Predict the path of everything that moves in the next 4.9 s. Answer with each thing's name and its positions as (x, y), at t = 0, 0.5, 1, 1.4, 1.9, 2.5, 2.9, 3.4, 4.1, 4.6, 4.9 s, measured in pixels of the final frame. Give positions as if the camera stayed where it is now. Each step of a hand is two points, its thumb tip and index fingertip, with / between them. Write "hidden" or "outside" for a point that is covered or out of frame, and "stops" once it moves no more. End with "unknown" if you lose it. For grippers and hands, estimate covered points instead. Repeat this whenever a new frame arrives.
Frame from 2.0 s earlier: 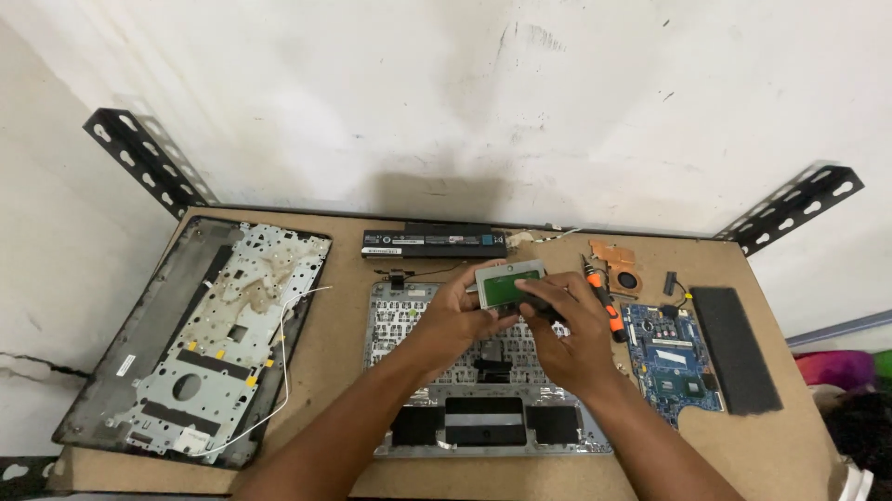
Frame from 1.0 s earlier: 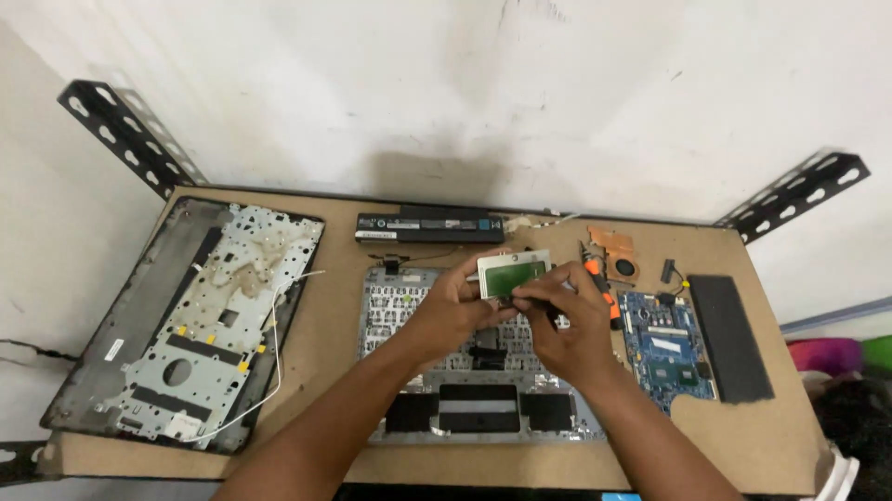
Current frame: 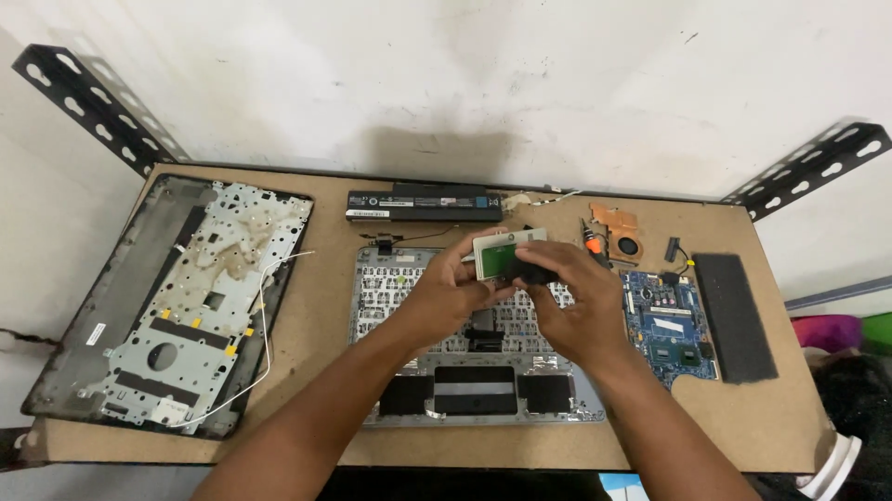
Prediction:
small black cleaning sponge: (534, 271) (523, 271) (514, 270) (515, 271) (558, 255) (566, 250) (562, 249) (591, 264) (569, 271) stops
left hand: (490, 289)/(504, 232) (492, 290)/(509, 231) (492, 297)/(513, 232) (488, 296)/(511, 236) (489, 292)/(500, 229) (488, 288)/(493, 233) (479, 275)/(481, 234) (481, 261)/(490, 233) (482, 263)/(493, 238) (487, 269)/(499, 245) (486, 266)/(499, 245)
right hand: (521, 272)/(520, 256) (513, 272)/(508, 259) (515, 267)/(504, 252) (506, 271)/(503, 260) (542, 252)/(546, 237) (549, 254)/(569, 231) (546, 251)/(563, 235) (571, 253)/(565, 235) (541, 265)/(541, 245) (542, 266)/(542, 251) (541, 268)/(541, 252)

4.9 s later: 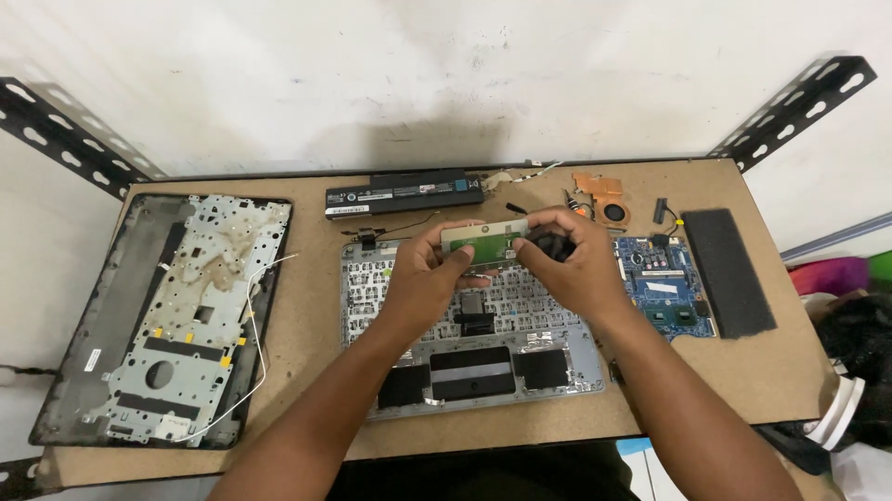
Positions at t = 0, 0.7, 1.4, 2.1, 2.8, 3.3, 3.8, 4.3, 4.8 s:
small black cleaning sponge: (552, 245) (551, 245) (550, 244) (563, 239) (567, 240) (563, 249) (543, 232) (534, 232) (533, 274)
left hand: (466, 249)/(479, 226) (466, 251)/(479, 227) (466, 250)/(478, 228) (465, 249)/(471, 234) (471, 247)/(467, 242) (473, 249)/(470, 248) (448, 236)/(468, 226) (465, 246)/(483, 220) (460, 255)/(491, 230)
right hand: (523, 245)/(521, 229) (517, 247)/(521, 230) (520, 245)/(521, 231) (546, 218)/(547, 207) (540, 215)/(531, 232) (548, 219)/(533, 252) (528, 228)/(527, 205) (517, 220)/(517, 213) (514, 235)/(508, 244)

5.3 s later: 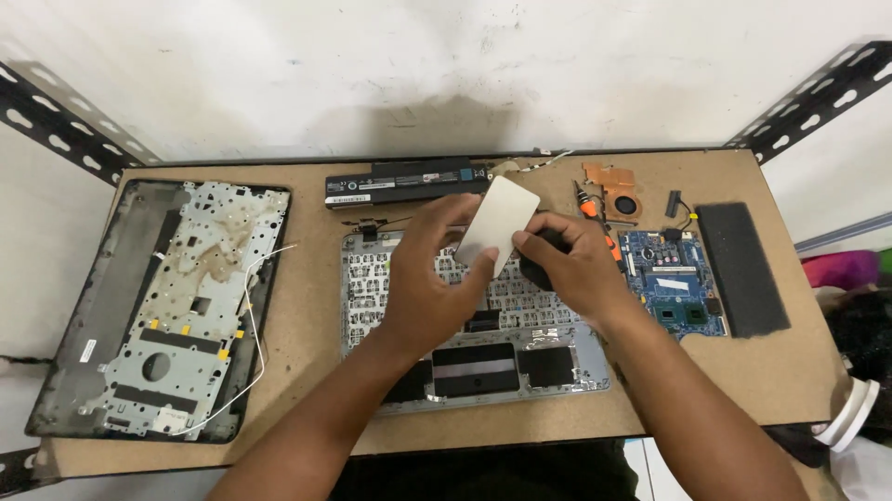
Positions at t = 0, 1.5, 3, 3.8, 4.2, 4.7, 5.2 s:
silver laptop touchpad with green circuit board: (496, 227) (507, 245) (485, 238) (494, 251) (497, 254) (475, 221) (475, 221)
small black cleaning sponge: (545, 259) (552, 260) (573, 238) (508, 251) (555, 213) (492, 276) (519, 224)
left hand: (489, 251)/(477, 194) (487, 250)/(488, 225) (478, 245)/(476, 228) (489, 258)/(500, 232) (482, 265)/(494, 236) (452, 228)/(462, 214) (449, 225)/(460, 211)
right hand: (518, 236)/(514, 247) (513, 267)/(516, 250) (541, 226)/(557, 210) (500, 244)/(497, 248) (541, 203)/(548, 198) (475, 267)/(469, 263) (513, 231)/(524, 207)

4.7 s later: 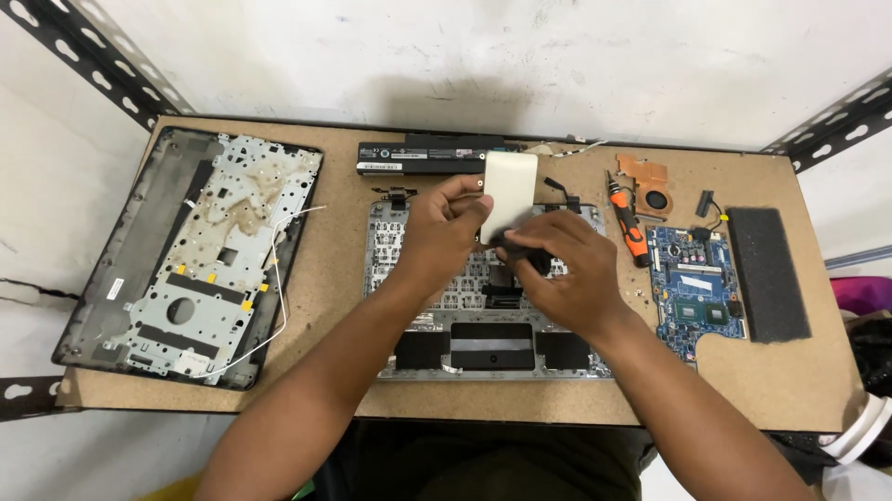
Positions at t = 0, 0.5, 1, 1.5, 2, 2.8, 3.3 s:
silver laptop touchpad with green circuit board: (509, 199) (508, 198) (508, 190) (482, 178) (498, 194) (508, 212) (500, 209)
small black cleaning sponge: (523, 253) (555, 204) (510, 250) (557, 212) (563, 208) (576, 209) (550, 211)
left hand: (484, 204)/(496, 190) (482, 200)/(493, 187) (474, 196)/(490, 184) (474, 185)/(474, 168) (503, 217)/(486, 173) (512, 232)/(503, 184) (506, 229)/(504, 204)
right hand: (506, 243)/(502, 238) (548, 210)/(562, 187) (514, 250)/(496, 238) (558, 209)/(559, 191) (564, 209)/(568, 189) (576, 207)/(571, 181) (532, 238)/(551, 184)

